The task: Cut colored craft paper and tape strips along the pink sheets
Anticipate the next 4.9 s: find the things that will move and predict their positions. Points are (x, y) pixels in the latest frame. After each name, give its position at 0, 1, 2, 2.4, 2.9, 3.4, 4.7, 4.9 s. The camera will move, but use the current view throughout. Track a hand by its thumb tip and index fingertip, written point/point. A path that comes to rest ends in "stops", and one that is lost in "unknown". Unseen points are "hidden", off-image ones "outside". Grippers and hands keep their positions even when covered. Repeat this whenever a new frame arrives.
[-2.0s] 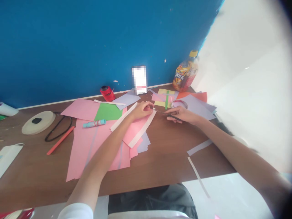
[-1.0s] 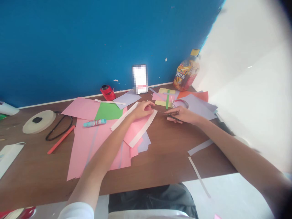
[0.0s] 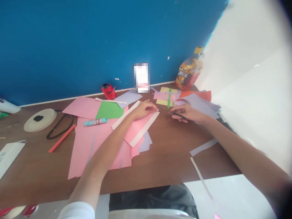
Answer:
left hand: (155, 110)/(157, 112) (154, 110)/(158, 109) (154, 110)/(159, 109) (154, 110)/(159, 108) (154, 111)/(159, 109) (154, 111)/(159, 109) (143, 94)/(140, 90) (135, 91)/(132, 89)

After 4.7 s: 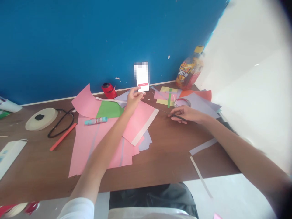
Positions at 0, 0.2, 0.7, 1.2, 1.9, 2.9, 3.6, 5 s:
black-handled scissors: (173, 115) (173, 115) (173, 116) (173, 115) (173, 116) (176, 102) (170, 106) (166, 109)
pink sheet with white taped edges: (136, 122) (136, 122) (136, 122) (136, 122) (136, 122) (150, 113) (151, 124) (148, 116)
left hand: (144, 93)/(140, 89) (136, 90)/(132, 89) (130, 94)/(127, 90) (128, 94)/(124, 88) (132, 94)/(132, 95) (134, 104)/(139, 94) (144, 106)/(136, 107) (140, 118)/(137, 116)
right hand: (170, 119)/(169, 118) (170, 120)/(169, 119) (170, 121)/(169, 119) (170, 120)/(169, 119) (170, 119)/(169, 119) (170, 108)/(172, 104) (168, 115)/(167, 109) (171, 115)/(166, 109)

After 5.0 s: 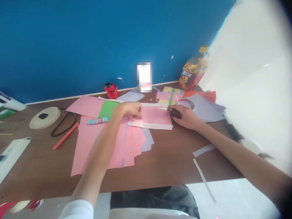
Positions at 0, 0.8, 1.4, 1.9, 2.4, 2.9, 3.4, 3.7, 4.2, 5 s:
black-handled scissors: (169, 110) (173, 108) (172, 109) (170, 108) (174, 112) (176, 105) (178, 105) (183, 101) (179, 105) (173, 111)
pink sheet with white taped edges: (151, 116) (152, 116) (152, 116) (153, 117) (153, 123) (150, 115) (144, 117) (146, 103) (141, 114) (140, 115)
left hand: (143, 118)/(139, 116) (144, 129)/(140, 120) (142, 128)/(139, 120) (154, 125)/(147, 120) (157, 110)/(156, 102) (149, 102)/(151, 100) (144, 105)/(146, 101) (142, 93)/(142, 87) (141, 102)/(144, 96) (140, 104)/(142, 98)
right hand: (174, 116)/(168, 109) (176, 114)/(171, 107) (174, 115)/(170, 108) (169, 116)/(168, 110) (171, 121)/(169, 113) (174, 112)/(174, 107) (175, 110)/(175, 108) (179, 106)/(179, 103) (176, 110)/(175, 107) (173, 118)/(169, 112)

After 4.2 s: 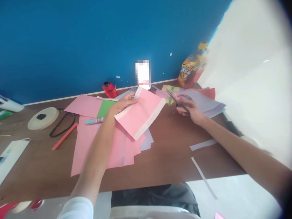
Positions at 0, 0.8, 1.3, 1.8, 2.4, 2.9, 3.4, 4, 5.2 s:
black-handled scissors: (177, 103) (172, 109) (172, 109) (172, 110) (171, 110) (171, 110) (171, 109) (173, 106) (178, 103)
pink sheet with white taped edges: (140, 113) (139, 114) (139, 114) (139, 115) (139, 114) (139, 115) (139, 115) (140, 113) (143, 122)
left hand: (140, 101)/(143, 94) (138, 103)/(141, 97) (139, 103)/(140, 98) (139, 104)/(141, 98) (139, 104)/(140, 98) (139, 104)/(140, 98) (139, 103)/(140, 98) (139, 105)/(142, 98) (140, 112)/(143, 108)
right hand: (175, 108)/(174, 106) (172, 116)/(168, 111) (171, 116)/(169, 112) (172, 116)/(169, 113) (172, 116)/(168, 112) (172, 116)/(167, 111) (171, 116)/(167, 110) (172, 113)/(170, 109) (172, 109)/(174, 101)

